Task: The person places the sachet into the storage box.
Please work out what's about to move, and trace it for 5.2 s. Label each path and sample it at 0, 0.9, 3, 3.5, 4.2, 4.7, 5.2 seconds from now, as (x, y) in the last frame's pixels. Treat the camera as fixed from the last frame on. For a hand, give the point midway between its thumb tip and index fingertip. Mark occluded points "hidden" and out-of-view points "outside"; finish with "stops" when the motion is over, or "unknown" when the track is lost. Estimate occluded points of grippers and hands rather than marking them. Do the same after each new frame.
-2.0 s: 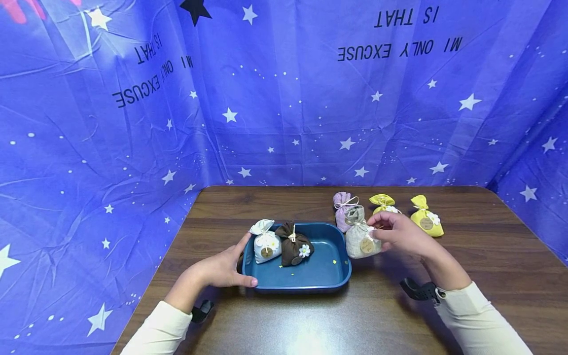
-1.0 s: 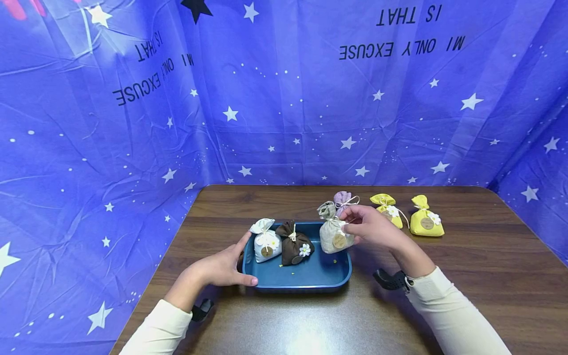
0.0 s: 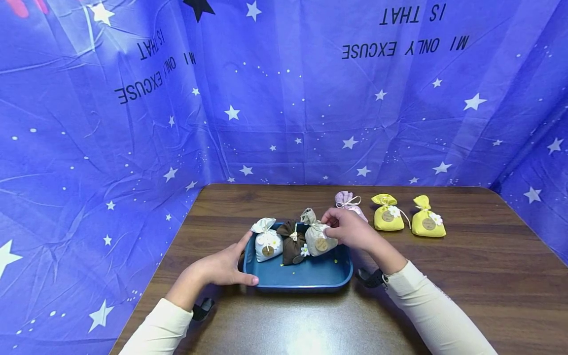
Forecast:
gray-beige cloth sachet: (319, 237) (323, 247) stops
right hand: (325, 231) (328, 233) (437, 215) (431, 219) (433, 219) stops

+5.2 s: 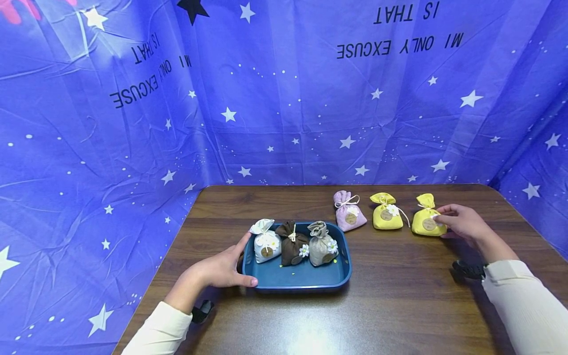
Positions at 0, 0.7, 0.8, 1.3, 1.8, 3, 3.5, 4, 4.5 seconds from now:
yellow cloth sachet: (428, 219) (426, 218) (425, 218) (419, 217) (411, 215) (378, 219) (365, 224) (352, 231) (339, 238)
right hand: (435, 217) (434, 217) (433, 217) (427, 215) (420, 213) (385, 215) (371, 219) (357, 227) (345, 233)

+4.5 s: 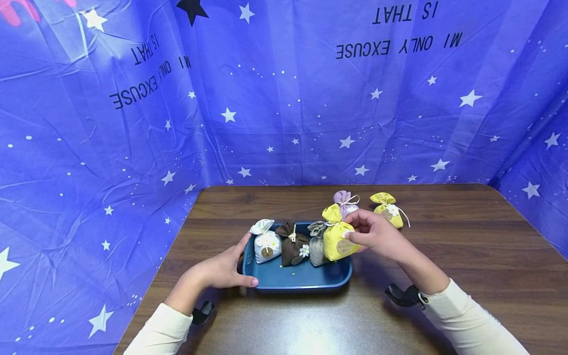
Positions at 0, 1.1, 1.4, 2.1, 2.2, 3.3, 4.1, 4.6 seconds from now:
yellow cloth sachet: (339, 238) (321, 249) (312, 252) (298, 259) (297, 259) (280, 262) (267, 265) (266, 269)
right hand: (345, 233) (325, 244) (318, 247) (303, 253) (302, 254) (283, 255) (271, 262) (271, 266)

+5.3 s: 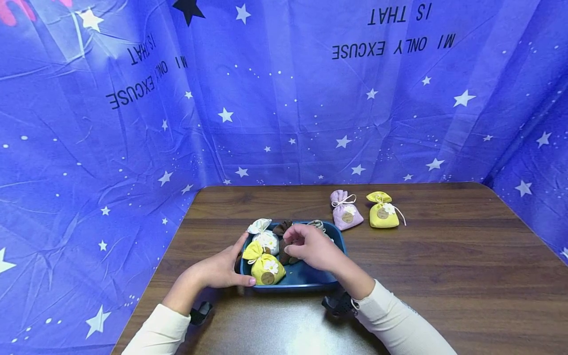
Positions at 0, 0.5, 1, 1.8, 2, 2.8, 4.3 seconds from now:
right hand: (285, 248) (313, 231) (350, 213) (391, 209) (396, 209) (396, 208) (388, 210)

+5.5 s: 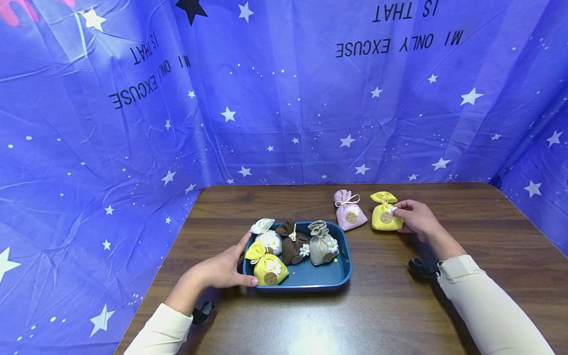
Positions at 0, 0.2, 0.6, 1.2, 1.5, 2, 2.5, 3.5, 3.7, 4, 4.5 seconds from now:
yellow cloth sachet: (386, 215) (385, 214) (382, 212) (376, 211) (371, 215) (360, 222) (346, 231) (316, 250) (310, 255) (303, 263) (301, 265)
right hand: (394, 211) (393, 210) (389, 208) (384, 208) (379, 211) (369, 217) (353, 225) (322, 245) (317, 250) (310, 257) (306, 261)

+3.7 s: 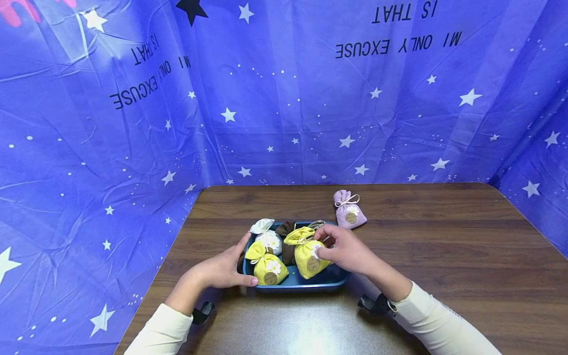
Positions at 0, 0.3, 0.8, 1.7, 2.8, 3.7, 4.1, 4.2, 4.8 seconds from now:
yellow cloth sachet: (310, 255) (303, 263) (301, 265) stops
right hand: (317, 250) (310, 257) (306, 261) (303, 263) (349, 216) (359, 209) (356, 208) stops

